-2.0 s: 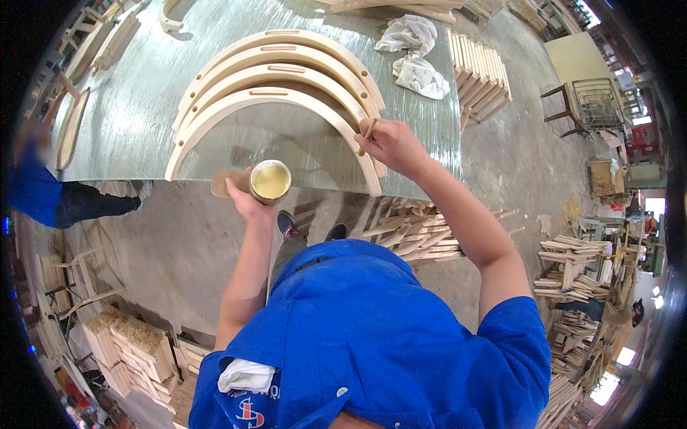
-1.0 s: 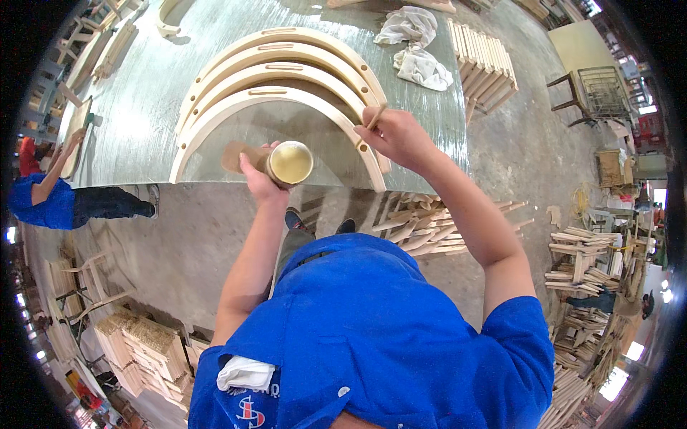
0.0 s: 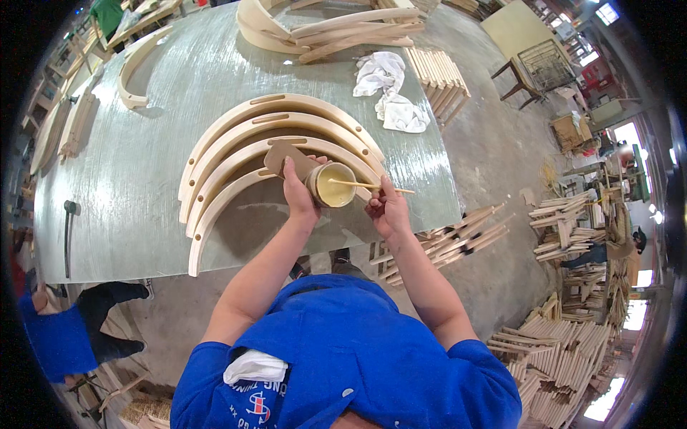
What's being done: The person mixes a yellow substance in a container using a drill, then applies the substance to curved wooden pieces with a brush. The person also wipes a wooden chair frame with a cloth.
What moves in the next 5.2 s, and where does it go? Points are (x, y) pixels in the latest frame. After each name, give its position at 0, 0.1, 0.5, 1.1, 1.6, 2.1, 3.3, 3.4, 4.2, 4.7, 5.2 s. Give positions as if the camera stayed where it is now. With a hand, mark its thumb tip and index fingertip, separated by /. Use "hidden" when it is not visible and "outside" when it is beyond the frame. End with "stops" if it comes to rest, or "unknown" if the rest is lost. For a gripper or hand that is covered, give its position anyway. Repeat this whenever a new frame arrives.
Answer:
glue cup with brown base: (328, 183) (331, 182) (309, 186) (306, 191) (310, 188) (331, 172) (301, 173) (299, 173) (307, 164) (318, 151) (328, 137)
thin wooden glue applicator stick: (371, 187) (378, 183) (421, 177) (399, 180) (404, 175) (397, 152) (383, 137) (380, 136) (392, 118) (377, 129) (382, 129)
left hand: (286, 159)/(311, 157) (289, 158)/(313, 157) (268, 166)/(294, 162) (265, 172)/(290, 168) (270, 167)/(296, 164) (288, 147)/(313, 144) (257, 162)/(281, 155) (257, 163)/(280, 155) (261, 152)/(286, 146) (274, 136)/(299, 131) (281, 123)/(306, 119)
right hand: (387, 175)/(384, 189) (394, 173)/(391, 185) (412, 172)/(419, 178) (390, 177)/(401, 182) (395, 172)/(403, 176) (390, 146)/(394, 154) (373, 138)/(380, 139) (372, 138)/(378, 139) (382, 113)/(389, 121) (391, 119)/(390, 124) (391, 116)/(390, 127)

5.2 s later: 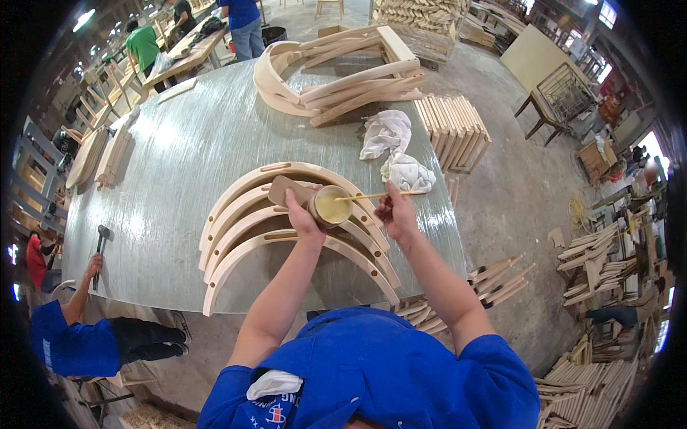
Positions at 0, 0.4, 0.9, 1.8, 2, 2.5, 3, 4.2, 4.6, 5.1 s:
glue cup with brown base: (327, 205) (300, 229) (288, 242) (285, 234) (280, 218) (252, 198) (245, 184) (233, 190) stops
thin wooden glue applicator stick: (379, 195) (382, 177) (356, 174) (349, 163) (328, 172) (294, 183) (312, 161) (286, 162) (280, 161) (278, 168)
left hand: (284, 192)/(308, 188) (262, 218)/(282, 209) (251, 237)/(271, 227) (245, 229)/(267, 218) (239, 208)/(262, 201) (219, 185)/(240, 180) (214, 176)/(234, 172) (207, 182)/(224, 177) (208, 175)/(225, 172) (206, 176)/(224, 170)
right hand: (387, 182)/(387, 193) (377, 176)/(387, 179) (352, 179)/(359, 176) (339, 169)/(348, 169) (314, 178)/(324, 180) (303, 177)/(306, 179) (316, 152)/(319, 161) (279, 161)/(284, 162) (274, 163)/(277, 162) (284, 161)/(283, 165)

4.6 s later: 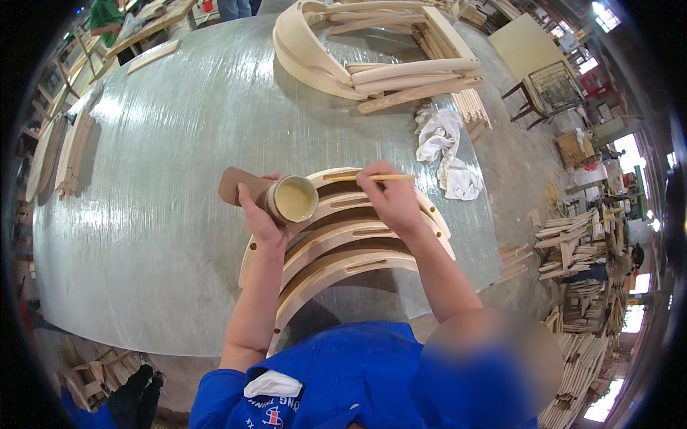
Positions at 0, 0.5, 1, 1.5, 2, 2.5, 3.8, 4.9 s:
glue cup with brown base: (289, 199) (293, 204) (314, 182) (265, 200) (252, 218) (257, 212) (308, 224) (281, 210)
thin wooden glue applicator stick: (372, 178) (372, 188) (361, 179) (370, 170) (381, 180) (382, 188) (387, 213) (388, 196)
left hand: (243, 187)/(267, 180) (243, 190)/(270, 180) (263, 169)/(288, 161) (220, 198)/(242, 185) (210, 213)/(232, 200) (214, 204)/(238, 189) (269, 207)/(283, 199) (247, 199)/(256, 191)
right hand: (364, 180)/(367, 179) (382, 180)/(379, 184) (386, 173)/(384, 183) (362, 169)/(366, 173) (367, 178)/(372, 179) (366, 184)/(364, 179) (388, 205)/(386, 211) (384, 191)/(386, 197)

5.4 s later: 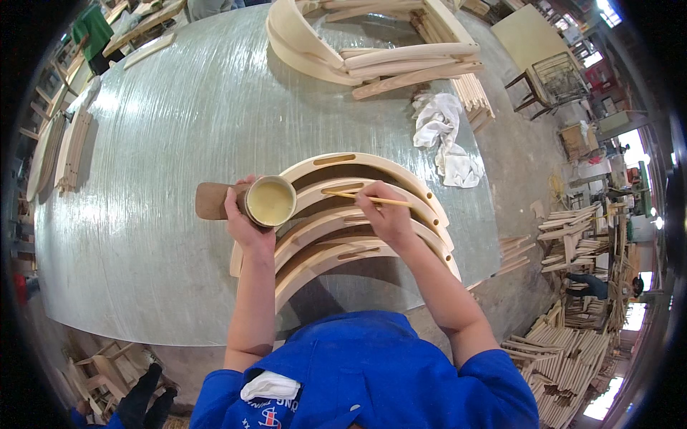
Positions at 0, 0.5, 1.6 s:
glue cup with brown base: (265, 202) (264, 202) (251, 215)
thin wooden glue applicator stick: (369, 198) (394, 204) (371, 203)
left hand: (230, 191)/(243, 181) (230, 190)/(242, 180) (214, 209)/(225, 196)
right hand: (364, 196)/(366, 199) (380, 200)/(384, 200) (361, 199)/(367, 200)

